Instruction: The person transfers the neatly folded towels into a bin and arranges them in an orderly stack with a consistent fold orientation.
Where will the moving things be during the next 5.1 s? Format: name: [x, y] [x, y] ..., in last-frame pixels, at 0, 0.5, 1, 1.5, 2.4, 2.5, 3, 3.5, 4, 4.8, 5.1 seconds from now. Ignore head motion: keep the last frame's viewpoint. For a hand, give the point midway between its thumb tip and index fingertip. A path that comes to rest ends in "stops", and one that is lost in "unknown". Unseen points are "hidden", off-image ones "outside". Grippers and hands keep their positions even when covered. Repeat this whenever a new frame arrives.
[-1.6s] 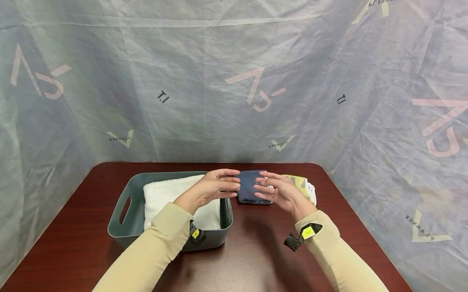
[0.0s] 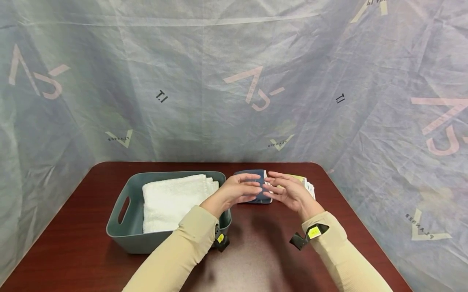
left hand: [262, 183] [265, 184] [271, 188] [273, 191] [269, 196] [269, 196] [270, 196] [260, 197] [255, 192] [244, 189] [243, 188]
right hand: [271, 177] [273, 177] [277, 179] [279, 181] [280, 184] [280, 184] [280, 185] [282, 186] [285, 185] [277, 184] [274, 184]

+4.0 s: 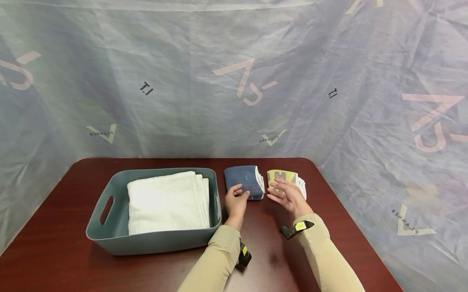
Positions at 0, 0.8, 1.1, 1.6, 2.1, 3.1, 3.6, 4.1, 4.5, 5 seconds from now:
folded blue towel with white edge: [244, 182] [244, 182] [244, 182] [244, 183] [244, 185] [247, 183] [250, 179] [254, 176] [256, 173] [257, 170]
left hand: [246, 189] [235, 186] [233, 185] [235, 188] [233, 189] [236, 185] [240, 182] [244, 177] [245, 174] [246, 171]
right hand: [276, 181] [268, 181] [266, 181] [262, 184] [261, 187] [265, 184] [270, 182] [275, 178] [277, 174] [277, 171]

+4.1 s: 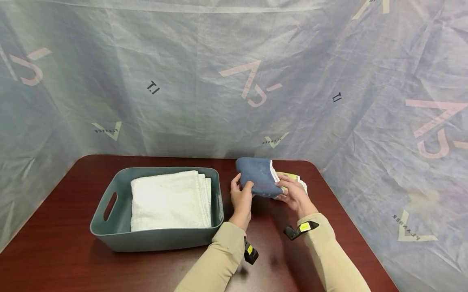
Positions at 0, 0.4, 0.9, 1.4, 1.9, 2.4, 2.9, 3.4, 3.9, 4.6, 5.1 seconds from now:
folded blue towel with white edge: [258, 177] [260, 174] [261, 171] [263, 168] [265, 165] [266, 162] [266, 159] [263, 158] [259, 156] [251, 154] [246, 153]
left hand: [246, 178] [248, 175] [249, 172] [251, 169] [252, 166] [254, 163] [253, 161] [249, 160] [244, 158] [234, 155] [230, 154]
right hand: [278, 179] [279, 176] [280, 172] [281, 169] [284, 167] [286, 164] [286, 162] [283, 161] [279, 158] [271, 156] [267, 156]

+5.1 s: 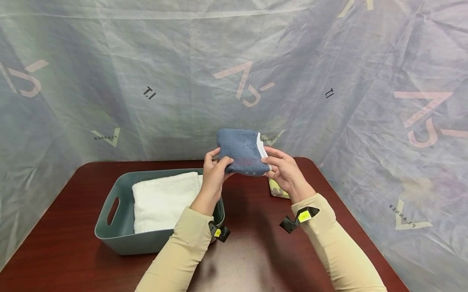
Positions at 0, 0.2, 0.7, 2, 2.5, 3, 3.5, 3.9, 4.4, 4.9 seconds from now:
folded blue towel with white edge: [242, 152] [242, 152] [236, 151] [219, 153] [213, 153] [205, 152] [197, 153] [188, 155] [177, 155] [169, 157]
left hand: [227, 154] [226, 154] [219, 153] [200, 155] [194, 154] [187, 154] [177, 156] [168, 157] [155, 158] [147, 160]
right hand: [263, 153] [263, 153] [257, 153] [241, 154] [236, 154] [229, 154] [220, 154] [211, 156] [201, 157] [194, 158]

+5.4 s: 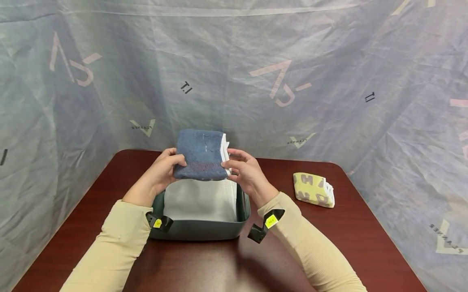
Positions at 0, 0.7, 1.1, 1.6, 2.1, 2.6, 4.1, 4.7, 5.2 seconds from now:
folded blue towel with white edge: [202, 155] [202, 164] [203, 167] [203, 170] [201, 176] [199, 186] [200, 200] stops
left hand: [184, 157] [183, 165] [183, 168] [184, 170] [183, 177] [182, 187] [180, 185] [188, 176] [203, 171]
right hand: [225, 157] [224, 166] [224, 169] [223, 172] [221, 178] [218, 186] [224, 186] [227, 180] [234, 175]

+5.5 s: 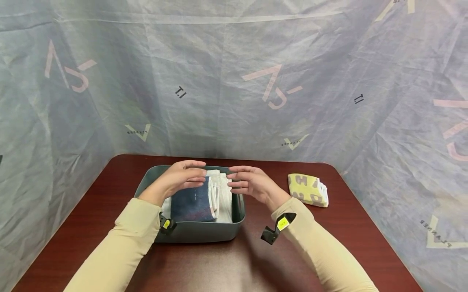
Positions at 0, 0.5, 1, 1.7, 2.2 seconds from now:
left hand: [206, 169] [217, 167] [230, 163] [245, 160] [255, 159]
right hand: [232, 173] [241, 168] [251, 165] [267, 160] [280, 156]

